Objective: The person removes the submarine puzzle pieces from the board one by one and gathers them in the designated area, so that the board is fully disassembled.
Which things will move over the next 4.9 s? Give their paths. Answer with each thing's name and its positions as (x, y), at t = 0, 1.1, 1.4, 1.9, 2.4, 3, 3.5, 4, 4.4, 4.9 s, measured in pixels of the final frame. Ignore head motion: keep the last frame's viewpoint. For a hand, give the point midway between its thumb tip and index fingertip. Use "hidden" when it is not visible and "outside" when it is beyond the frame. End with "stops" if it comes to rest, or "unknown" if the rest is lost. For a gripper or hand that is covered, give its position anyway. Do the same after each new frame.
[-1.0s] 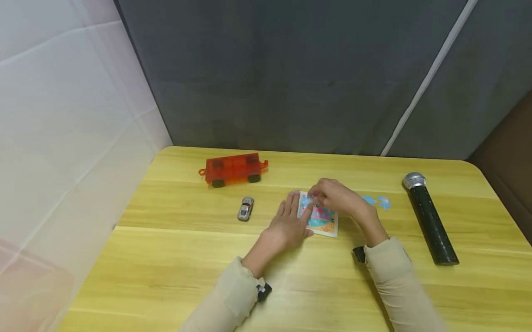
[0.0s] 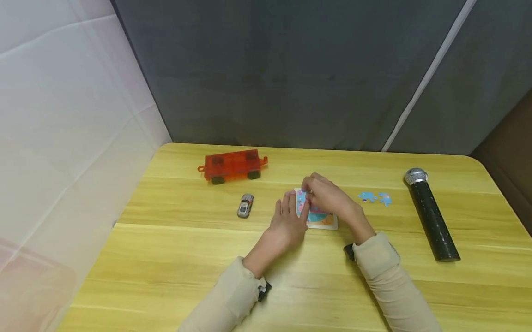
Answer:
blue and pink corner puzzle piece: (303, 196) (349, 195) stops
pink and blue puzzle piece with dark spot: (327, 210) (327, 210) (327, 210) (327, 210) (327, 210) (326, 209) (349, 213) (391, 213) stops
right hand: (294, 194) (334, 191) (334, 190) (320, 194) (315, 211) (316, 206) (340, 207) (382, 211) (380, 211) (324, 203)

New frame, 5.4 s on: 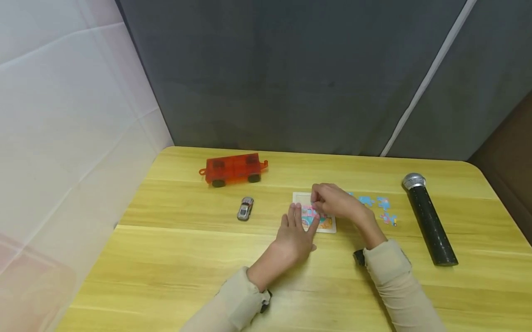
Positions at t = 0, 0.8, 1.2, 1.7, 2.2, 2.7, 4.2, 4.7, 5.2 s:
pink center puzzle piece: (314, 210) (323, 193) (372, 221) (371, 217) stops
pink and pale blue edge puzzle piece: (305, 211) (305, 211) (305, 211) (305, 211) (305, 211) (305, 211) (337, 209) (350, 213) (349, 212)
right hand: (301, 205) (313, 190) (355, 210) (356, 207) (336, 204) (295, 208) (325, 204) (338, 208) (333, 208)

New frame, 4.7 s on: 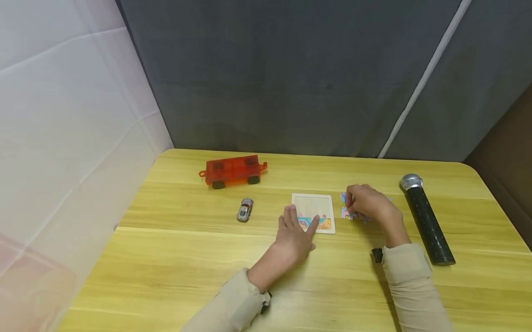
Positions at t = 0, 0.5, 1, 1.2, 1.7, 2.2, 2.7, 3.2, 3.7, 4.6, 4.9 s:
orange corner puzzle piece: (325, 223) (325, 223) (325, 223) (325, 223) (326, 224) (326, 225) (384, 235) (392, 235) stops
right hand: (336, 208) (331, 208) (309, 221) (309, 221) (310, 220) (312, 217) (365, 224) (378, 225) unknown

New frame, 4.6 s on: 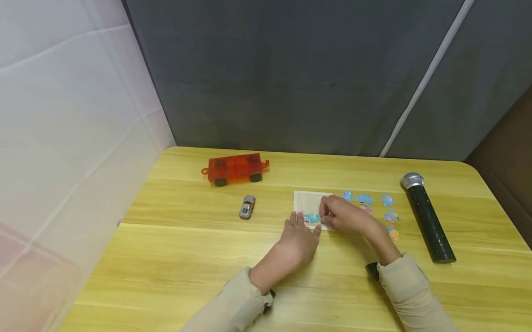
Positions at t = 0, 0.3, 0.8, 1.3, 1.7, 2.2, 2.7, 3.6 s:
teal and orange edge puzzle piece: (314, 220) (313, 220) (313, 221) (365, 227) (368, 228) (370, 229) (370, 229) hidden
multicolored corner puzzle piece: (305, 219) (305, 219) (305, 219) (305, 219) (305, 219) (305, 219) (305, 219) (316, 215)
left hand: (304, 235) (304, 236) (304, 236) (308, 244) stops
right hand: (309, 219) (305, 217) (306, 217) (351, 224) (360, 228) (339, 221) (291, 217) (305, 210)

